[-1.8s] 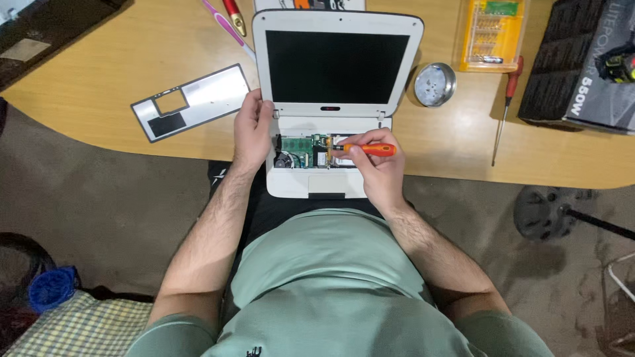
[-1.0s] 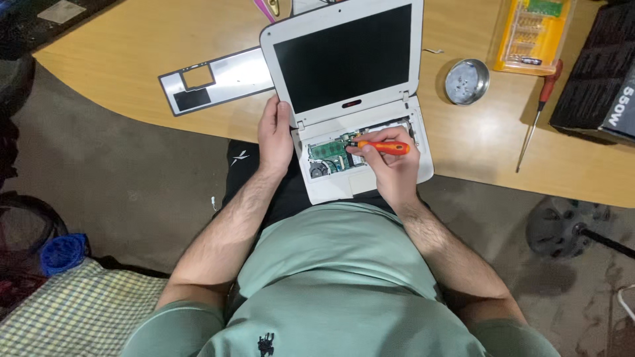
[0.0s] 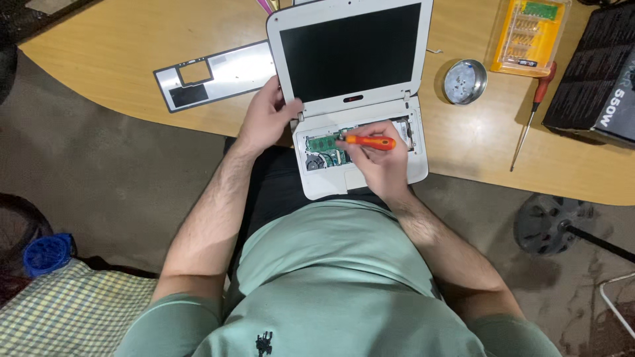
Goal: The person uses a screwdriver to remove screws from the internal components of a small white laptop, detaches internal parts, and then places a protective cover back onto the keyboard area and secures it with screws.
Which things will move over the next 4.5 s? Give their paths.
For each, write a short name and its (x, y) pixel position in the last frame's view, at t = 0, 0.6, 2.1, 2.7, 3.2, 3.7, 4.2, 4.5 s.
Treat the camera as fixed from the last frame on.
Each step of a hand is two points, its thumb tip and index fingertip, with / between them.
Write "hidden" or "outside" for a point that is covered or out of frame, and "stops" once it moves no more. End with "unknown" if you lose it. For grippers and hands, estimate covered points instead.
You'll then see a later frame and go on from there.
orange-handled screwdriver: (365, 141) (326, 136) hidden (328, 144) (325, 143) stops
left hand: (302, 101)/(300, 75) (297, 113)/(295, 94) (306, 123)/(294, 105) (314, 133)/(300, 121) (314, 136)/(301, 123) stops
right hand: (347, 145)/(360, 136) (317, 135)/(327, 133) (311, 132)/(316, 136) (331, 152)/(338, 146) (329, 148)/(334, 142) (321, 145)/(332, 144) (318, 148)/(331, 155) (324, 142)/(338, 153)

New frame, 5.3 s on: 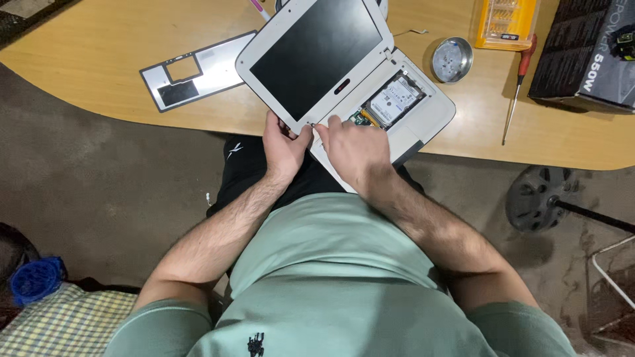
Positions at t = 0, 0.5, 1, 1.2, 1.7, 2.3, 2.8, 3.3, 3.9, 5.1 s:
orange-handled screwdriver: (319, 128) (320, 129) (319, 128) (319, 129) (324, 131) (317, 131) (317, 130) (316, 129) (317, 129) (340, 147)
left hand: (309, 126)/(293, 114) (309, 125)/(293, 116) (308, 125)/(292, 114) (309, 126)/(292, 113) (308, 126)/(292, 114) (309, 127)/(292, 114) (309, 124)/(293, 116) (308, 127)/(292, 115) (308, 126)/(291, 118) (242, 109)/(243, 108)
right hand: (322, 129)/(339, 134) (324, 133)/(334, 133) (326, 137)/(333, 136) (320, 130)/(333, 136) (320, 137)/(330, 124) (319, 134)/(327, 135) (326, 134)/(326, 131) (319, 135)/(326, 137) (318, 135)/(329, 138) (334, 151)/(336, 142)

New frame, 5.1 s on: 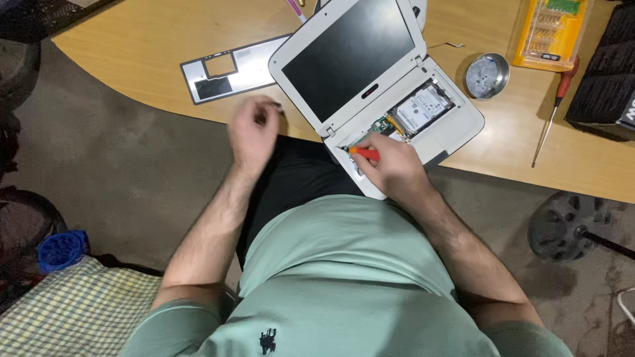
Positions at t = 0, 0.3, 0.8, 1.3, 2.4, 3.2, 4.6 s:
orange-handled screwdriver: (363, 153) (365, 158) (374, 156) (387, 154) (398, 168) (402, 169) (409, 174)
left hand: (272, 107)/(273, 106) (254, 76)/(258, 69) (243, 75)/(245, 74) (341, 140)/(342, 128) (358, 139)/(358, 125) (357, 144)/(353, 130) (363, 148)/(358, 134)
right hand: (357, 156)/(360, 147) (358, 163)/(360, 151) (364, 161)/(367, 151) (379, 159)/(380, 149) (393, 167)/(397, 159) (394, 167)/(399, 158) (399, 169)/(405, 163)

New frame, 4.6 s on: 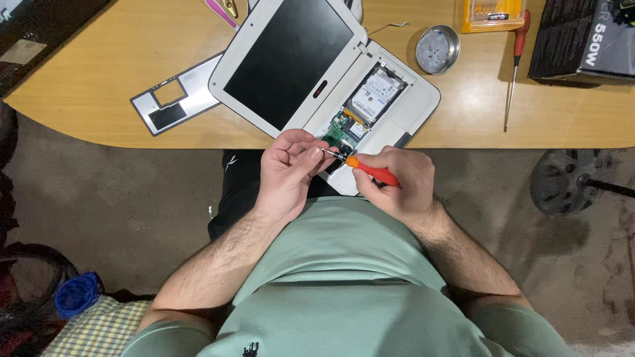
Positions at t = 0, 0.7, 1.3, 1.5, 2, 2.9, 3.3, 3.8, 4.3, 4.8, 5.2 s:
orange-handled screwdriver: (366, 169) (387, 136) (388, 36) outside outside outside outside outside outside stops
left hand: (319, 151)/(312, 137) (312, 125)/(306, 100) outside outside outside outside outside outside outside outside outside
right hand: (357, 165)/(360, 159) (376, 134)/(377, 127) (377, 37)/(382, 28) outside outside outside outside outside outside outside outside

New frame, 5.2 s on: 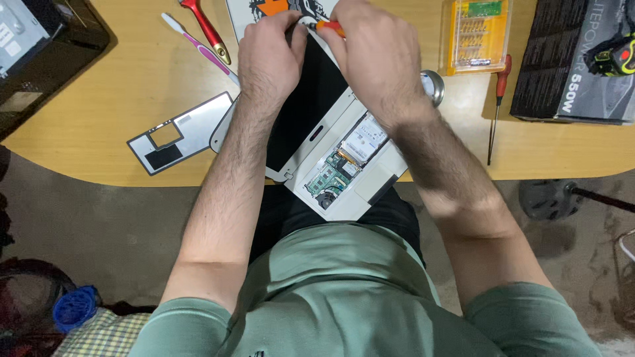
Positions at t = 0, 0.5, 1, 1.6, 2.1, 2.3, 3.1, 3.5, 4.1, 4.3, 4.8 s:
right hand: (320, 30)/(342, 28) (320, 32)/(340, 17) (328, 33)/(340, 23) (331, 50)/(339, 22) (328, 31)/(351, 19) (328, 38)/(344, 24) (324, 18)/(350, 33) (329, 36)/(344, 29) (329, 37)/(341, 28) (323, 27)/(346, 35) (323, 32)/(339, 24)

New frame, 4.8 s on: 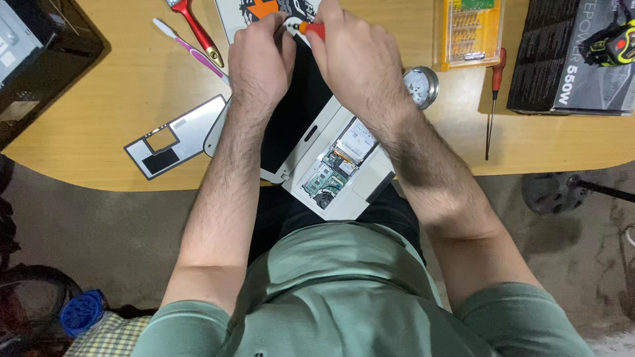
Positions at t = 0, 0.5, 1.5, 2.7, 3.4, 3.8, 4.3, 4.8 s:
orange-handled screwdriver: (315, 30) (313, 32) (331, 166) (327, 184) (342, 204) (341, 213) stops
left hand: (288, 30)/(290, 21) (285, 29)/(289, 20) (198, 168)/(202, 171) (231, 177)/(239, 181) (287, 197)/(292, 196) (293, 194)/(296, 193) (297, 194)/(302, 194) (299, 196)/(304, 193)
right hand: (311, 33)/(327, 23) (307, 32)/(321, 29) (327, 167)/(326, 159) (325, 191)/(318, 178) (338, 204)/(333, 195) (335, 213)/(326, 208) (338, 214)/(326, 218) (339, 214)/(328, 219)

